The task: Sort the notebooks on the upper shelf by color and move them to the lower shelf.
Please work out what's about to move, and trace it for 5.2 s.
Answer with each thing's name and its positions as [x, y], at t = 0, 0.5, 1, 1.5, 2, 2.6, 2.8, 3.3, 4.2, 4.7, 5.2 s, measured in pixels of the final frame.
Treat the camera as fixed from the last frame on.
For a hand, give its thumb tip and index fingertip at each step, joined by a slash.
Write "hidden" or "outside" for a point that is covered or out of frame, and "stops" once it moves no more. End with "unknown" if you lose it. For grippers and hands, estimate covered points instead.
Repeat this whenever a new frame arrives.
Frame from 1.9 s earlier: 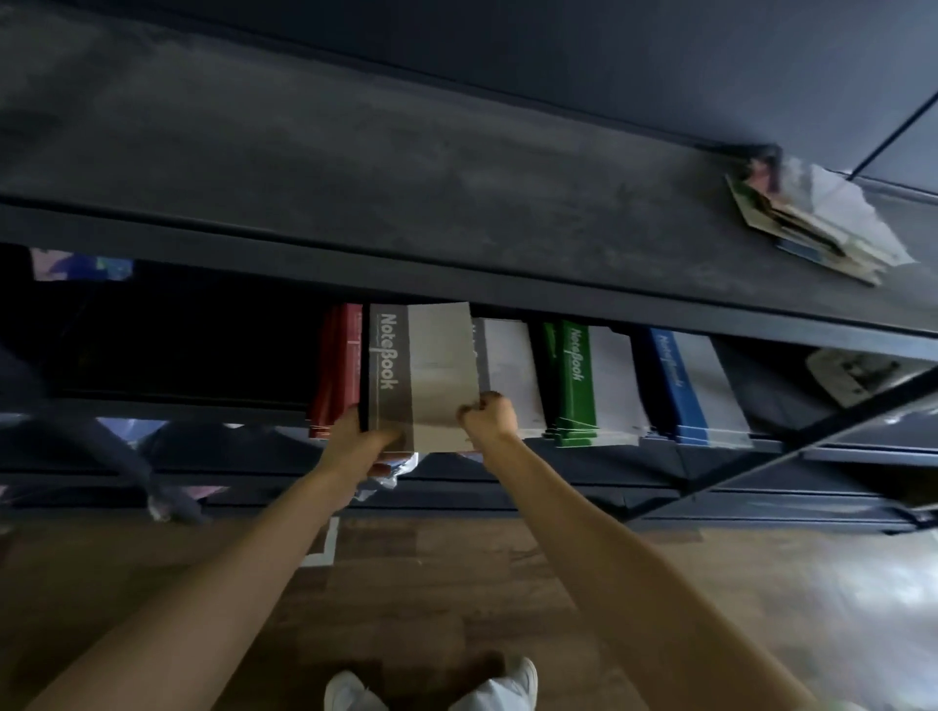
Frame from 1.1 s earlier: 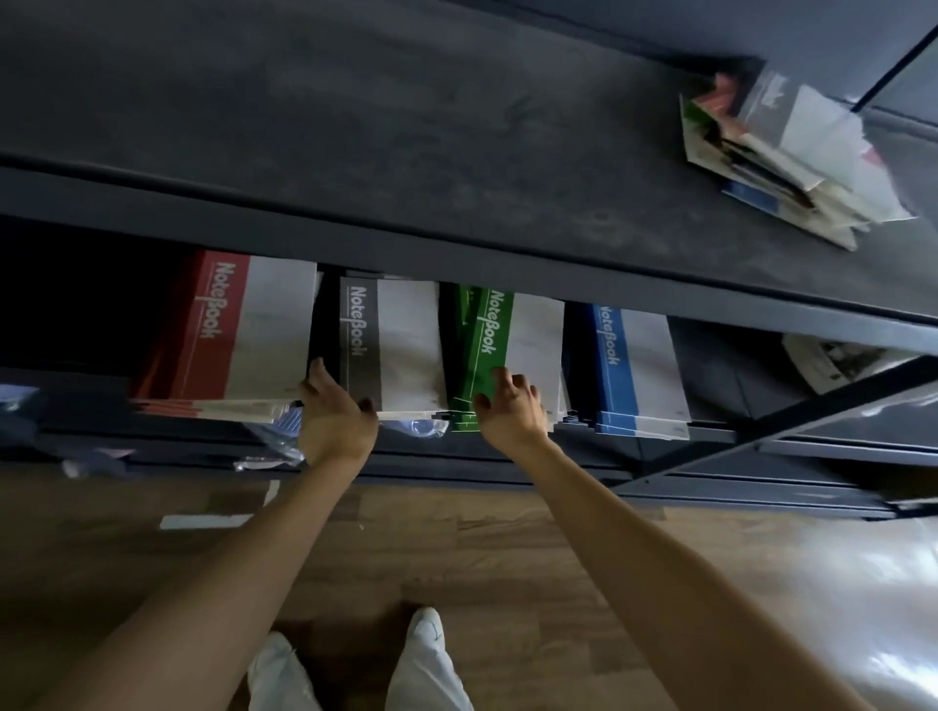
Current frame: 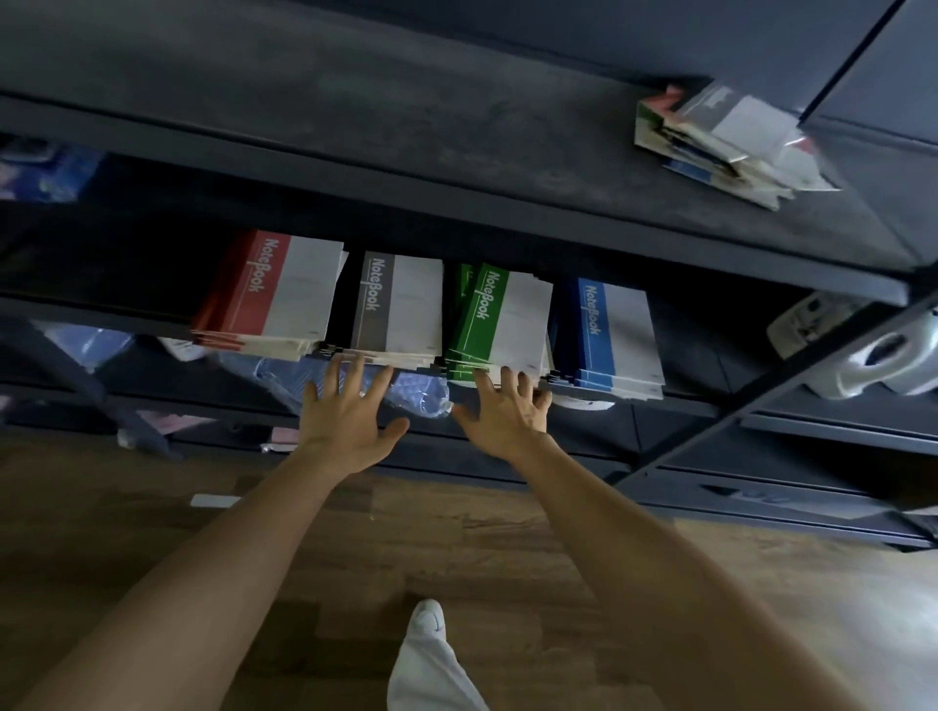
gray and white notebook: [742, 120] [742, 120] [742, 120] [742, 120] [752, 104] [621, 103] [601, 103] [627, 184] hidden hidden hidden
red and white notebook: hidden hidden hidden [726, 76] [726, 76] [751, 107] [751, 94] [663, 112] [621, 112] [605, 133] [574, 95]
red and white notebook: hidden hidden hidden hidden hidden [820, 141] [820, 141] [820, 141] [764, 147] [643, 105] [628, 104]
left hand: [405, 412]/[390, 357] [409, 406]/[377, 304] [583, 254]/[557, 160] [681, 137]/[655, 87] [689, 68]/[661, 95] [602, 95]/[596, 96] [584, 99]/[572, 103] [636, 108]/[611, 116] [600, 110]/[581, 114] [608, 74]/[604, 102] [597, 103]/[569, 104]
right hand: [455, 400]/[478, 368] [486, 384]/[527, 319] [646, 218]/[680, 181] [756, 116]/[760, 112] [742, 131]/[734, 108] [684, 157]/[703, 145] [748, 111]/[728, 120] [706, 115]/[685, 125] [697, 106]/[695, 106] [701, 133]/[672, 138] [694, 155]/[702, 119]

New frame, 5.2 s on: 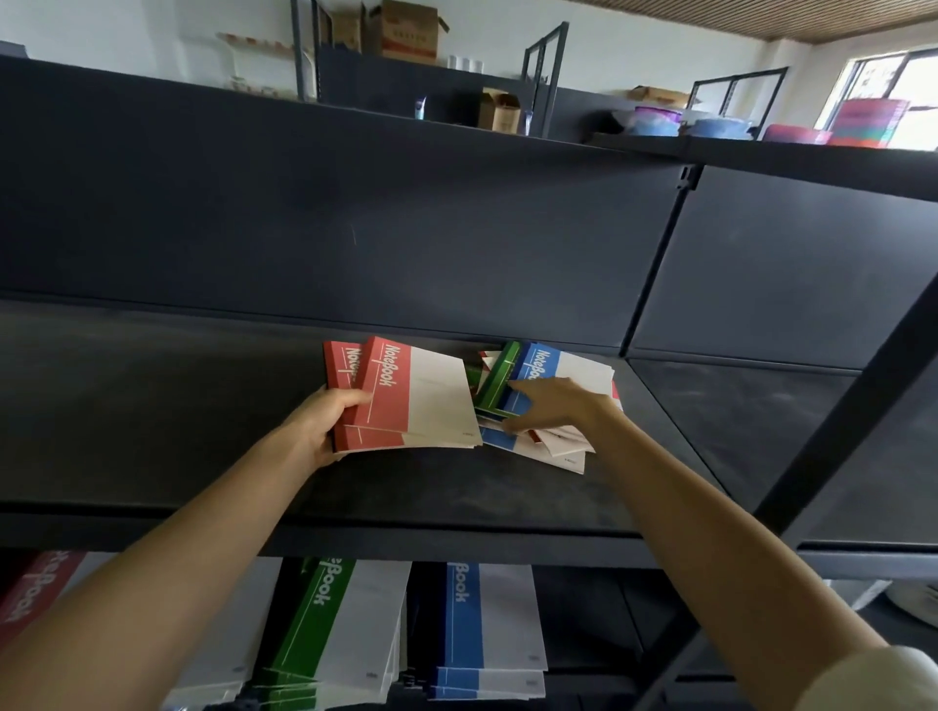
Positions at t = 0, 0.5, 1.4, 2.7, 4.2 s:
red and white notebook: [352, 393] [353, 391] [317, 399] outside outside
red and white notebook: [413, 390] [417, 398] [345, 388] outside outside
blue and white notebook: [560, 377] [557, 385] [394, 414] hidden outside
left hand: [377, 396]/[365, 390] [381, 406]/[371, 396] [354, 402]/[349, 388] outside outside
right hand: [499, 419]/[509, 379] [513, 404]/[506, 384] [368, 426]/[376, 405] outside outside

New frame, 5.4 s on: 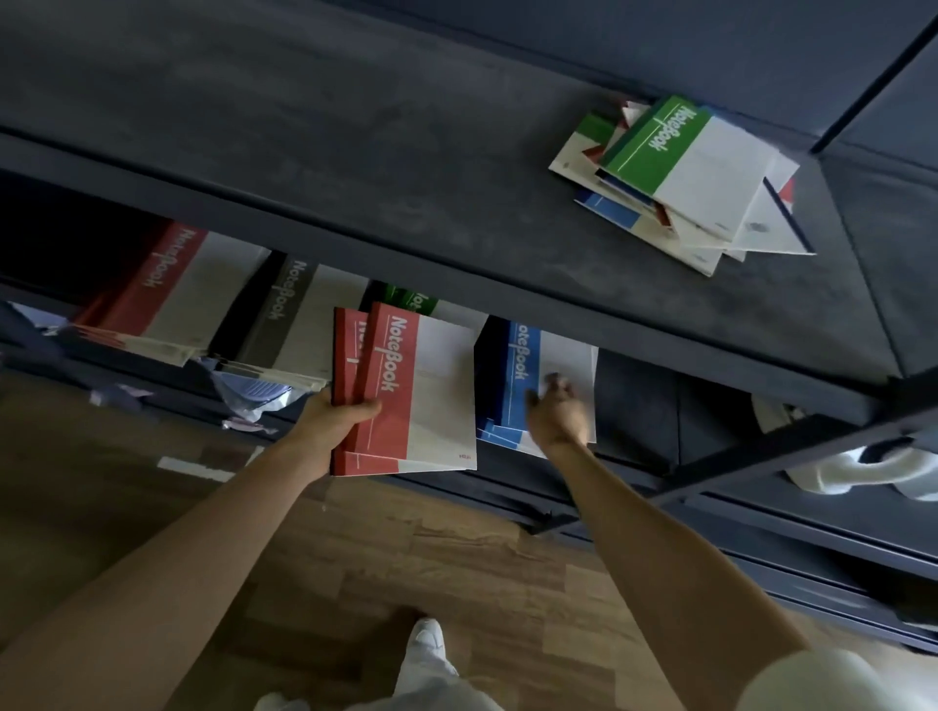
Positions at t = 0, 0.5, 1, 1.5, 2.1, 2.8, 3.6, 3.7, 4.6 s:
gray and white notebook: hidden hidden hidden hidden [11, 277] outside [219, 306] [246, 312] [294, 309]
red and white notebook: [352, 384] [179, 324] [66, 309] [28, 290] [147, 296] [181, 282] stops
red and white notebook: [416, 386] [239, 330] [160, 286] [179, 280] [192, 250] hidden hidden hidden hidden
left hand: [389, 405]/[377, 385] [152, 342]/[176, 333] outside/[7, 292] outside [14, 282]/[41, 276] outside [174, 341]/[178, 333] [194, 345]/[205, 314] [315, 374]/[320, 338]
right hand: [529, 385]/[547, 385] [269, 344]/[290, 338] [177, 319]/[209, 317] [189, 314]/[235, 299] [136, 318]/[189, 314] [197, 290]/[229, 288] [257, 356]/[276, 340] [285, 358]/[304, 338] [364, 382]/[389, 355]

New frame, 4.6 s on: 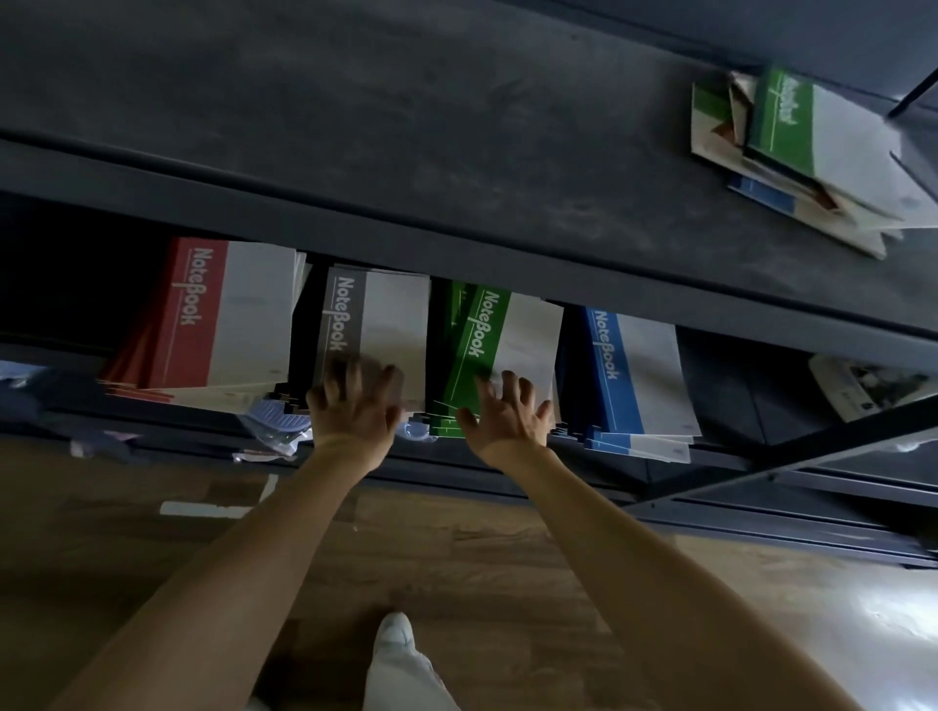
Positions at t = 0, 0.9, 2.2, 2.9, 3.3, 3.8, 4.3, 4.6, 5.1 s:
green and white notebook: [824, 142] [824, 142] [824, 142] [798, 131] [842, 105] [673, 102] [632, 60] [653, 77] hidden
blue and white notebook: [912, 202] [912, 202] [912, 202] [912, 202] [912, 202] [831, 139] [863, 143] outside [688, 87]
left hand: [399, 401]/[395, 360] [385, 556]/[358, 477] [798, 216]/[749, 127] [743, 109]/[719, 54] [790, 55]/[731, 98] [681, 134]/[708, 110] [655, 95]/[652, 71] [694, 48]/[659, 63] [700, 82]/[647, 84]
right hand: [459, 405]/[474, 369] [457, 548]/[487, 478] [886, 188]/[897, 146] [800, 157]/[806, 158] [873, 124]/[858, 125] [841, 144]/[850, 141] [847, 149]/[826, 146] outside [784, 155]/[799, 141]

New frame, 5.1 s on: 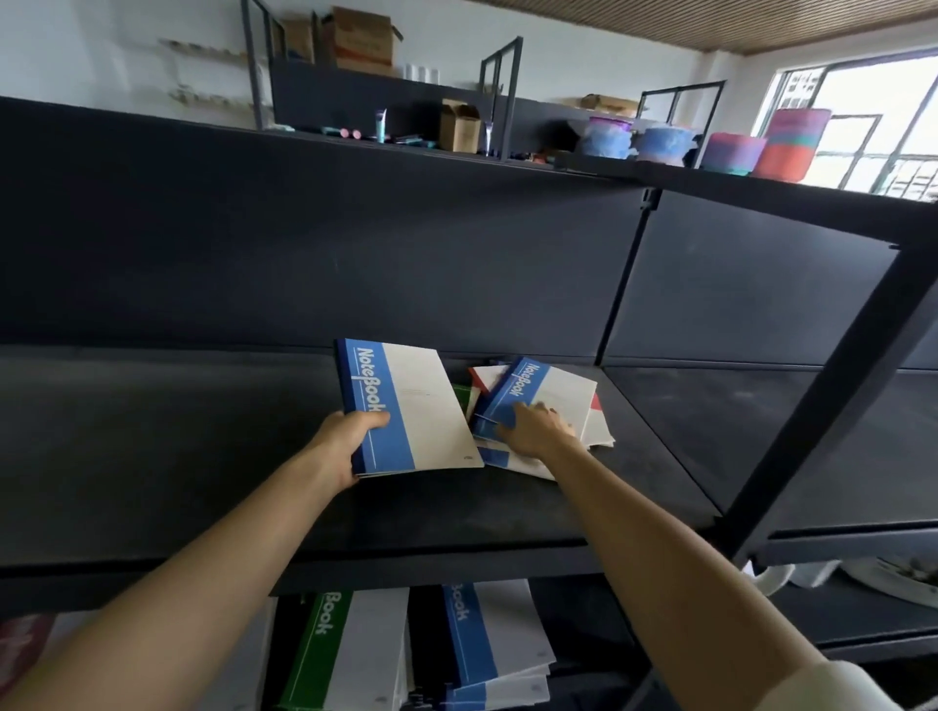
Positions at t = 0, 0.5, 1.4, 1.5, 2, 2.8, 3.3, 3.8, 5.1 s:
blue and white notebook: [409, 408] [406, 405] [375, 443] [372, 446] [285, 448] [58, 453] outside outside outside
blue and white notebook: [538, 399] [513, 377] [355, 380] [347, 379] [320, 372] [58, 498] hidden hidden outside
red and white notebook: [488, 377] [500, 375] [521, 371] [456, 310] [433, 416] [244, 444] outside outside [39, 663]
left hand: [397, 416]/[379, 413] [389, 395]/[383, 402] [357, 390]/[344, 394] [352, 385]/[344, 392] [356, 386]/[361, 394] [151, 489]/[166, 473] outside outside outside
right hand: [498, 424]/[514, 409] [501, 396]/[494, 377] [506, 353]/[509, 365] [503, 304]/[497, 307] [416, 320]/[409, 328] [271, 458]/[290, 460] outside outside outside

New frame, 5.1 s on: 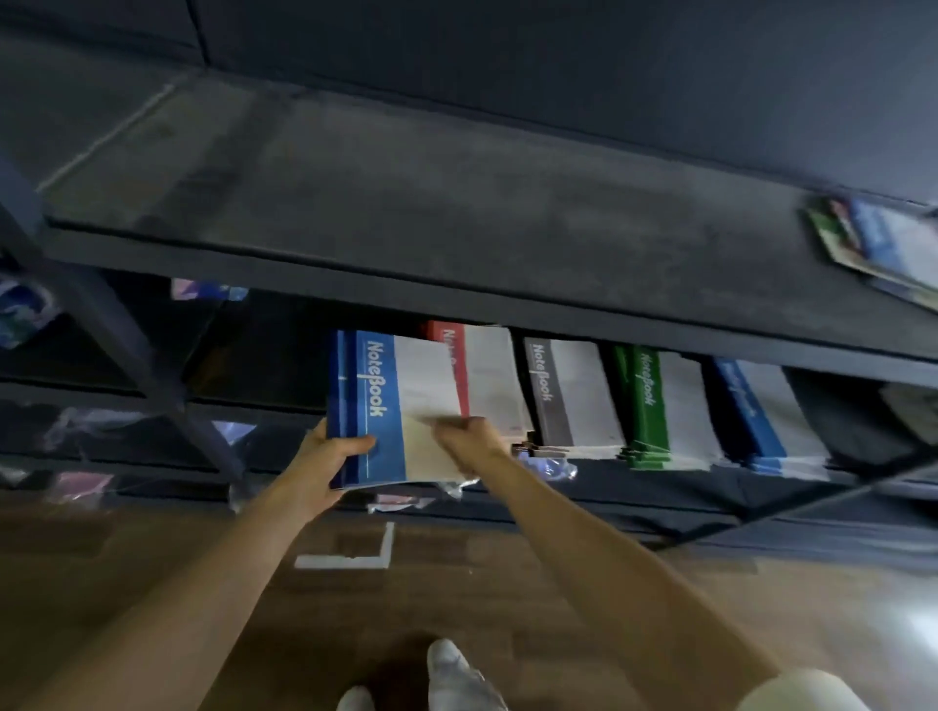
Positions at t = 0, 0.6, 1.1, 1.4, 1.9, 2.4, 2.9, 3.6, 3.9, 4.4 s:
green and white notebook: hidden hidden hidden hidden hidden hidden [781, 464] [760, 441] [755, 433] [705, 411]
blue and white notebook: [340, 403] [556, 425] [699, 444] [714, 445] [711, 443] [744, 460] [802, 454] [770, 416] stops
blue and white notebook: [407, 409] [668, 484] [864, 484] [906, 446] [895, 424] outside outside hidden hidden hidden
left hand: [380, 439]/[366, 413] [579, 463]/[571, 438] [719, 472]/[700, 449] [738, 472]/[711, 450] [740, 469]/[712, 448] [774, 495]/[749, 467] [783, 466]/[770, 459] [768, 475]/[740, 455] [766, 467]/[736, 450] [704, 436]/[660, 404]
right hand: [432, 422]/[436, 436] [657, 492]/[661, 498] [799, 504]/[800, 499] [846, 467]/[844, 460] [804, 456]/[796, 437] [802, 497]/[795, 490] [865, 496]/[856, 490] [832, 451]/[827, 427] [793, 439]/[792, 452] [740, 445]/[728, 433]

